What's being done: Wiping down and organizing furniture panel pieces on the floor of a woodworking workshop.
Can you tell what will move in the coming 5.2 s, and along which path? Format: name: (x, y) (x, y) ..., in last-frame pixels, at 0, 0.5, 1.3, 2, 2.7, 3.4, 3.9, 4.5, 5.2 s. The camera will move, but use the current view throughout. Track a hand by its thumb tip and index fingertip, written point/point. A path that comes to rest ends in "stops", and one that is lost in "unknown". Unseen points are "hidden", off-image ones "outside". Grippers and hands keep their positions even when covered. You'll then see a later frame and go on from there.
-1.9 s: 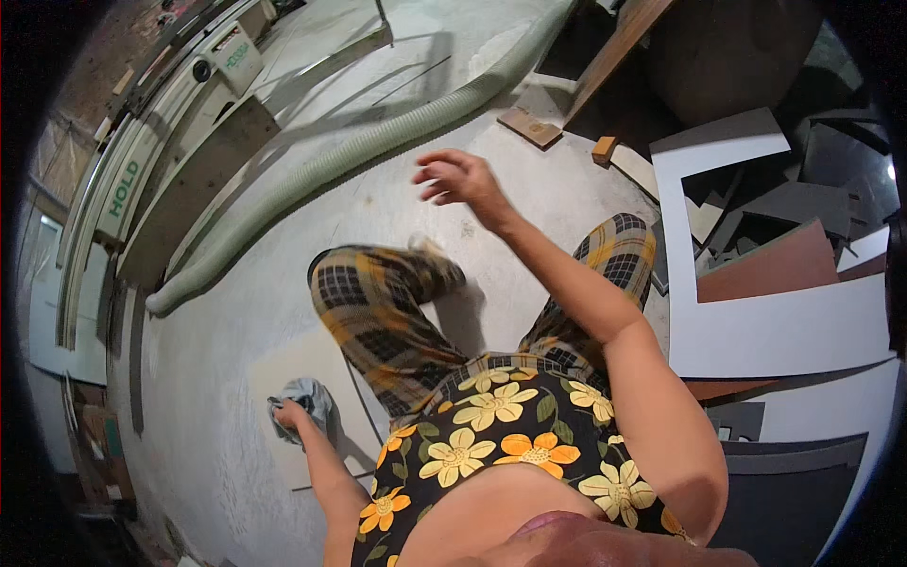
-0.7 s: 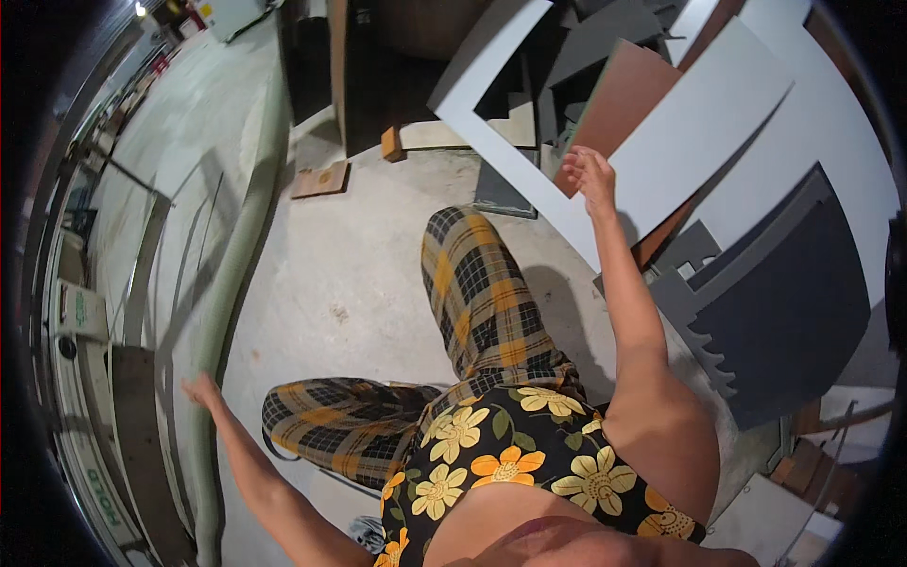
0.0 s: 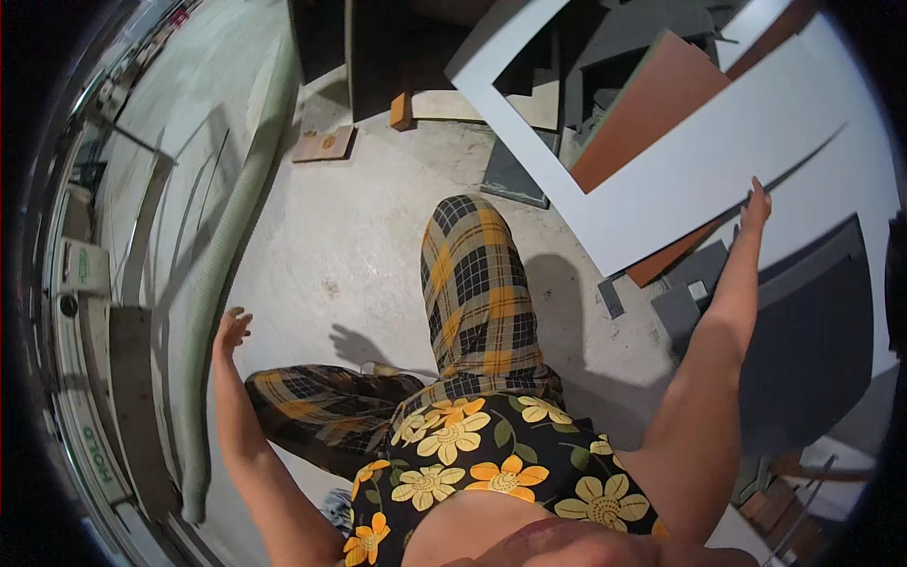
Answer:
white U-shaped foam board with blue print: (687, 173) (641, 216) (445, 260) (489, 58) outside (312, 79) (329, 122) (294, 154) (277, 236)
left hand: (248, 315)/(240, 310) (257, 311)/(250, 305) (268, 266)/(263, 256) (317, 222)/(316, 203) (349, 115)/(280, 62) (265, 141)/(269, 133) (252, 163)/(257, 153) (194, 222)/(192, 199) (198, 331)/(179, 304)
right hand: (753, 176)/(758, 186) (769, 198)/(763, 208) (722, 143)/(734, 134) (505, 140)/(517, 127) (349, 172)/(364, 140) (356, 79)/(355, 75) (347, 91)/(349, 104) (312, 135)/(330, 141) (288, 197)/(316, 191)

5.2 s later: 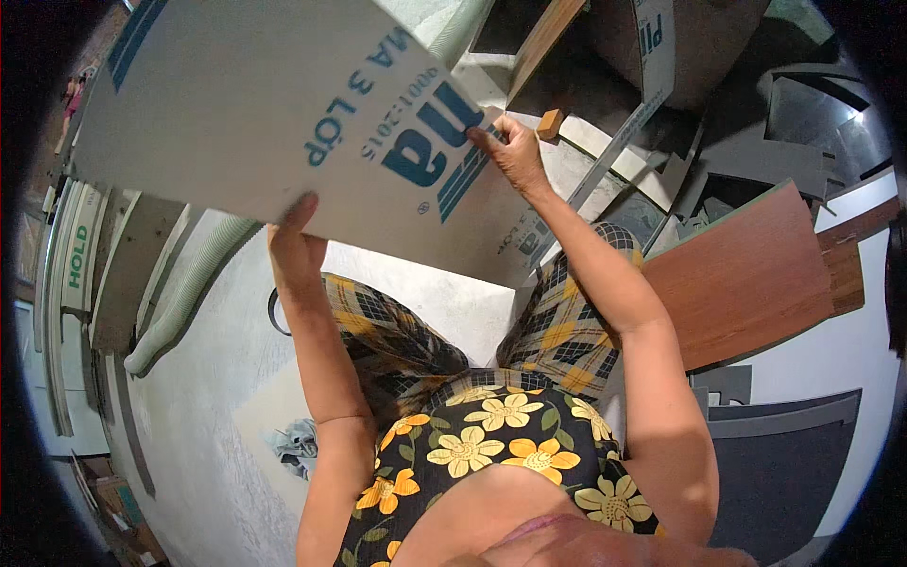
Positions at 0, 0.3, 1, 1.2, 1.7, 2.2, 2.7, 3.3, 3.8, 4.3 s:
white U-shaped foam board with blue print: (390, 163) (343, 219) (336, 270) (335, 271) (329, 285) (331, 292) (333, 285) (333, 288) (389, 300) (369, 278)
left hand: (312, 198)/(299, 161) (263, 268)/(253, 233) (259, 327)/(251, 306) (260, 328)/(252, 309) (258, 342)/(248, 324) (262, 339)/(252, 323) (264, 325)/(261, 310) (246, 319)/(250, 310) (314, 360)/(329, 358) (339, 334)/(349, 335)
right hand: (470, 135)/(486, 145) (408, 194)/(430, 183) (355, 251)/(373, 225) (353, 251)/(370, 226) (341, 262)/(358, 241) (340, 267)/(353, 256) (353, 259)/(363, 243) (377, 254)/(397, 245) (434, 271)/(448, 259) (463, 270)/(471, 256)

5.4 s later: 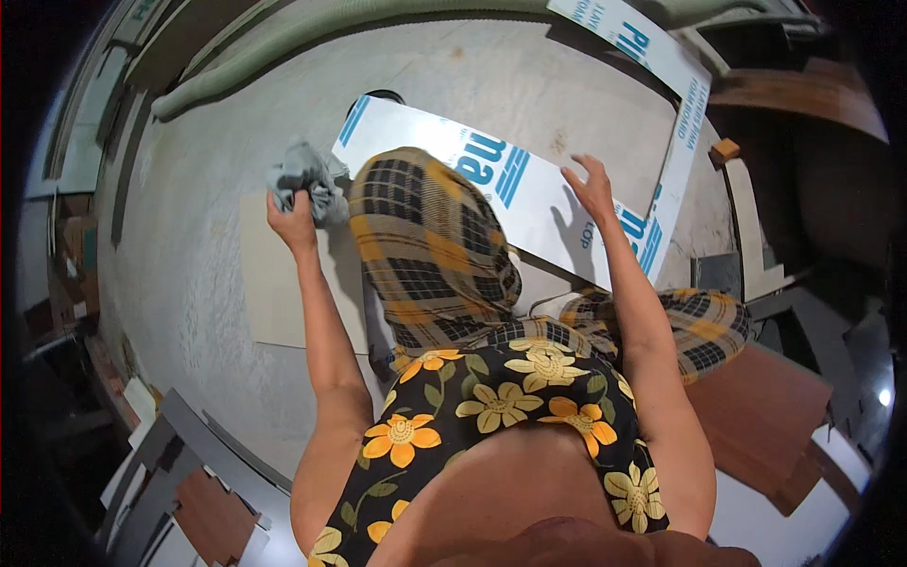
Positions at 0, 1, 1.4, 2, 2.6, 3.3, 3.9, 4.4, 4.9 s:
white U-shaped foam board with blue print: (503, 184) (499, 193) (494, 195) (529, 208) (493, 187) (493, 190) (501, 189) (460, 191) (519, 186)
gray-blue wiping cloth: (308, 181) (566, 194) (561, 189) (505, 165) (366, 118) (355, 128) (343, 128) (299, 140) (352, 127)
left hand: (297, 192)/(283, 184) (567, 239)/(578, 189) (564, 255)/(580, 217) (473, 179)/(481, 168) (350, 152)/(347, 153) (336, 157)/(338, 150) (340, 155)/(321, 145) (460, 249)/(451, 231) (346, 149)/(350, 151)
right hand: (564, 173)/(577, 157) (604, 191)/(601, 199) (617, 204)/(623, 210) (594, 198)/(599, 202) (598, 199)/(599, 203) (592, 211)/(594, 216) (636, 232)/(644, 240) (613, 272)/(605, 273) (664, 289)/(649, 286)

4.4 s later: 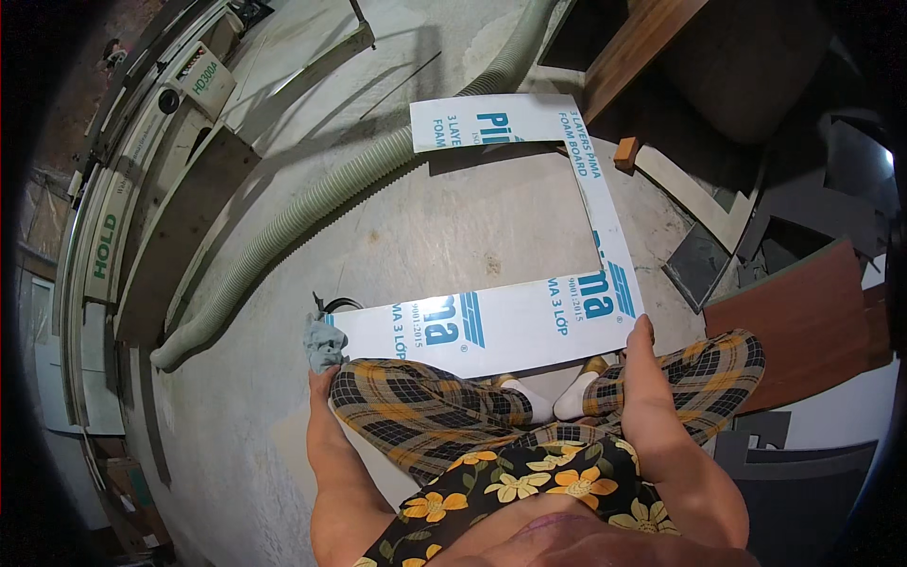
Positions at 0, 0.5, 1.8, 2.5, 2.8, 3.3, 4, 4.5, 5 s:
white U-shaped foam board with blue print: (475, 329) (513, 306) (518, 307) (513, 304) (526, 315) (526, 315) (517, 321) (520, 318) (524, 318)
gray-blue wiping cloth: (325, 342) (360, 318) (313, 333) (176, 305) (340, 311) (398, 329) (403, 308) (586, 260) (637, 250)
left hand: (495, 378)/(483, 366) (365, 337)/(370, 336) (311, 360)/(310, 353) (190, 342)/(155, 345) (340, 348)/(306, 316) (421, 367)/(373, 310) (352, 361)/(335, 363) (357, 359)/(329, 360) (360, 360)/(328, 360)
right hand: (644, 319)/(639, 324) (692, 306)/(680, 311) (671, 321)/(684, 335) (644, 258)/(667, 259) (574, 235)/(595, 213) (433, 379)/(409, 310) (443, 331)/(430, 298) (578, 288)/(590, 257) (641, 282)/(647, 258)

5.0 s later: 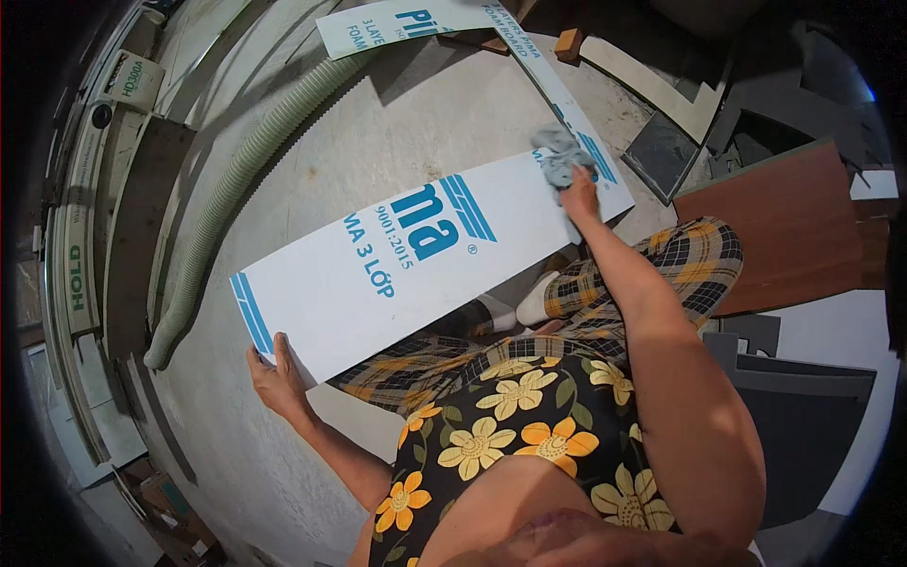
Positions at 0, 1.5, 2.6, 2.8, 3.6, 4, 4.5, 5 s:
white U-shaped foam board with blue print: (442, 244) (430, 251) (430, 244) (424, 236) (353, 133) (337, 115) (364, 122) (340, 129)
gray-blue wiping cloth: (563, 155) (472, 204) (485, 213) (481, 205) (426, 140) (409, 129) (515, 176) (519, 145)
left hand: (281, 329)/(254, 339) (265, 351)/(248, 351) (272, 364)/(267, 353) (234, 354)/(232, 340) unknown
right hand: (573, 188)/(576, 162) (494, 256)/(470, 218) (507, 277)/(479, 232) (498, 273)/(475, 221) (420, 226)/(416, 147) (391, 220)/(406, 142) (490, 203)/(513, 177) (504, 147)/(522, 136)

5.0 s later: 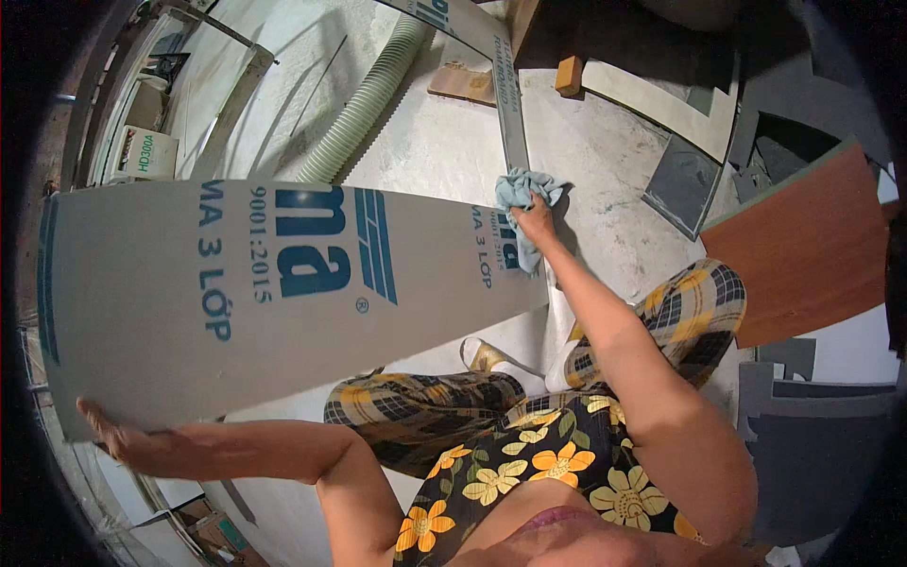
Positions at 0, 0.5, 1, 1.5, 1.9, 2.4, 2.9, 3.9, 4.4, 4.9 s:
white U-shaped foam board with blue print: (319, 276) (320, 304) (321, 270) (247, 305) (341, 318) (462, 230) (625, 253) (310, 360) (379, 383) (381, 390)
gray-blue wiping cloth: (527, 201) (514, 122) (531, 218) (317, 241) (490, 211) (618, 341) (611, 335) (478, 275) (503, 224) (475, 225)
left hand: (107, 400)/(93, 384) (118, 438)/(103, 423) (110, 388)/(93, 374) (77, 375)/(76, 350) unknown
right hand: (511, 207)/(530, 190) (497, 128)/(513, 112) (515, 230)/(530, 213) (359, 318)/(315, 250) (487, 239)/(487, 204) (546, 339)/(616, 230) (555, 300)/(617, 232) (454, 337)/(487, 247) (492, 235)/(488, 210) (471, 246)/(466, 208)

